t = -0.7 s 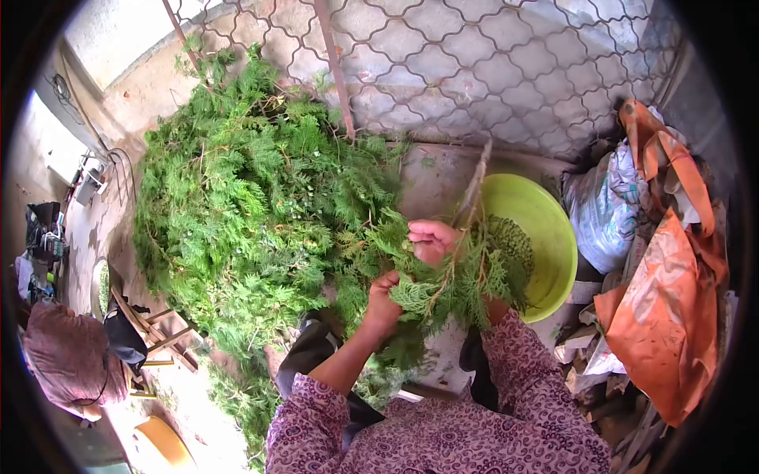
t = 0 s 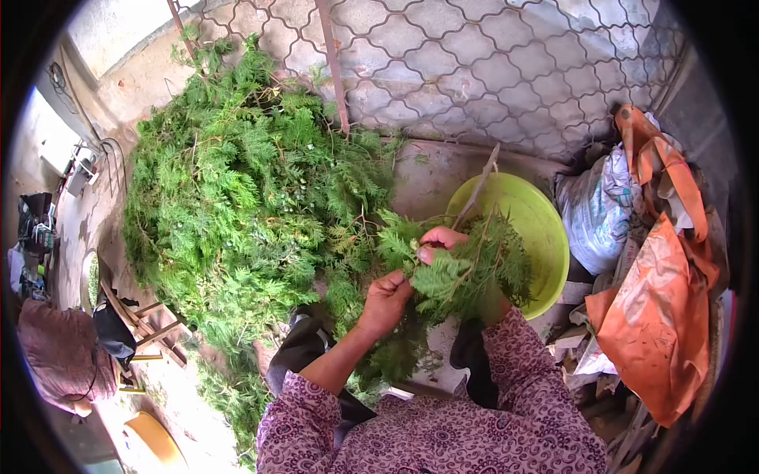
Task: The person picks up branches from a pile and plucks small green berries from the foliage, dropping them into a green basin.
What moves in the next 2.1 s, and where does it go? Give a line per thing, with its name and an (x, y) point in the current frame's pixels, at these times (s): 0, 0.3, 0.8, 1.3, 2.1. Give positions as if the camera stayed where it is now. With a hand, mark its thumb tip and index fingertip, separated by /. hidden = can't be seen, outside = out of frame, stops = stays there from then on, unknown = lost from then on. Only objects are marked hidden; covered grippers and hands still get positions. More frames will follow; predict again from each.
leafy cypress branch with woody stem: (444, 251) (443, 249) (437, 249) (440, 249) (430, 260)
left hand: (416, 281)/(418, 287) (418, 278)/(413, 291) (412, 279)/(409, 288) (413, 282)/(417, 279) (402, 282)/(401, 286)
right hand: (420, 251)/(419, 241) (441, 233)/(432, 231) (420, 252)/(413, 235) (427, 237)/(421, 231) (407, 268)/(404, 259)

